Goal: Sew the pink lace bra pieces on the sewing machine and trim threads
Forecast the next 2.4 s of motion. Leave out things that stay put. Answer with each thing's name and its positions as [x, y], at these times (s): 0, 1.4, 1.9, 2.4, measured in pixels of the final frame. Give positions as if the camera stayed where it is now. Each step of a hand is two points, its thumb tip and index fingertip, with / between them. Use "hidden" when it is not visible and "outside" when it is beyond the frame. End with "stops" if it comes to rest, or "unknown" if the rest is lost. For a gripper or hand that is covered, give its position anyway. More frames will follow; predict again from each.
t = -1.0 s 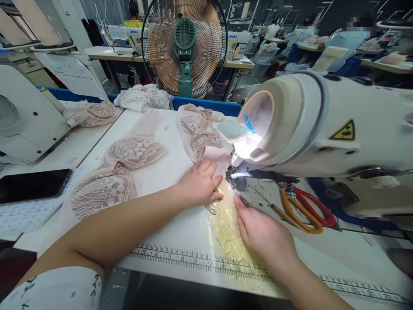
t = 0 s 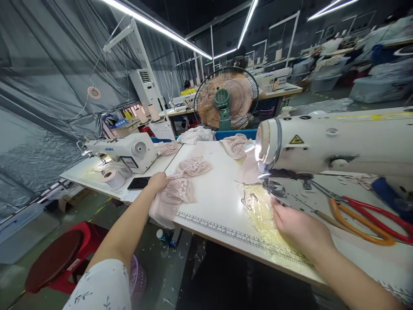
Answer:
pink lace bra piece: [181, 179] hidden hidden [245, 244]

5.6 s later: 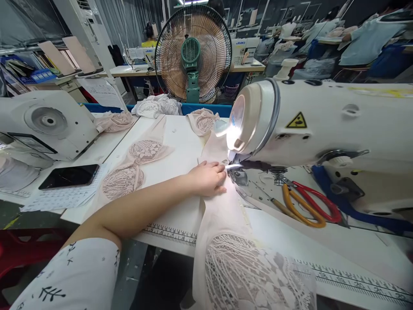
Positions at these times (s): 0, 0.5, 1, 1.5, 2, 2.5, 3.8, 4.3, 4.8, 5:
pink lace bra piece: [236, 263] [232, 248] [220, 233] [214, 223] [211, 214] [204, 202] [191, 200] [192, 189] [191, 182] [191, 182]
left hand: [226, 190]/[224, 176] [227, 205]/[221, 201] [238, 198]/[225, 203] [237, 196]/[225, 194] [231, 206]/[230, 186] [226, 193]/[223, 175] [221, 195]/[227, 198] [218, 180]/[224, 182] [217, 172]/[222, 173] [213, 174]/[219, 177]

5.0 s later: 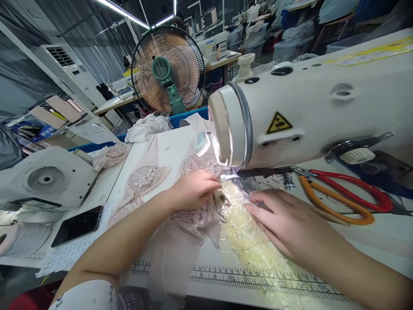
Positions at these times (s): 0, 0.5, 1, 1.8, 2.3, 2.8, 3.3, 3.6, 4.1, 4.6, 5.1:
pink lace bra piece: [194, 205] [207, 210] [212, 219] [214, 218] [217, 218] [216, 214] [214, 213] [217, 215] [213, 219] [219, 233] [220, 224]
left hand: [215, 190]/[223, 191] [216, 188]/[210, 190] [216, 211]/[228, 198] [230, 205]/[214, 195] [213, 209]/[216, 208] [211, 200]/[225, 197] [224, 196]/[212, 190] [214, 198]/[226, 194] [234, 227]/[239, 205] [249, 235]/[214, 226] [239, 215]/[220, 201]
right hand: [267, 215]/[249, 212] [218, 268]/[207, 227] [255, 236]/[239, 221] [259, 241]/[244, 226] [262, 241]/[245, 229] [262, 230]/[244, 216] [262, 240]/[246, 228] [266, 239]/[245, 209] [266, 255]/[233, 233] [277, 268]/[248, 230] [273, 257]/[242, 216]

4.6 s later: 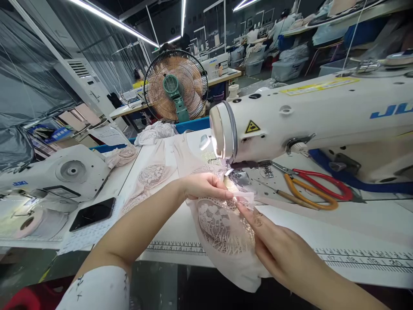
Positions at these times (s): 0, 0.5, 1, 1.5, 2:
left hand: [237, 203]/[213, 202] [232, 196]/[218, 188] [221, 199]/[224, 199] [224, 194]/[224, 194] unknown
right hand: [260, 234]/[237, 202] [259, 231]/[236, 201] [252, 214]/[237, 210] [242, 199]/[244, 211] [245, 199]/[240, 201]

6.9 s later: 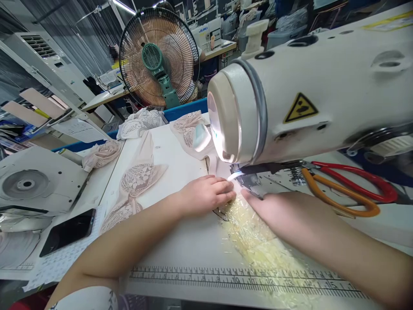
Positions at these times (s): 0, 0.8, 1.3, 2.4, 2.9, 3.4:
pink lace bra piece: [131, 195] [131, 195] [160, 231] outside outside outside
left hand: [225, 199]/[233, 195] [179, 183]/[181, 175] [153, 250]/[150, 253] outside outside [181, 282]/[190, 257]

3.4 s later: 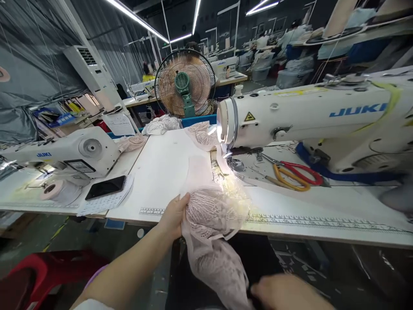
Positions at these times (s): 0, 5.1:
pink lace bra piece: [208, 234] [224, 210]
left hand: [194, 193]/[197, 193] [233, 178]/[230, 181]
right hand: [252, 289]/[253, 282] [240, 205]/[226, 204]

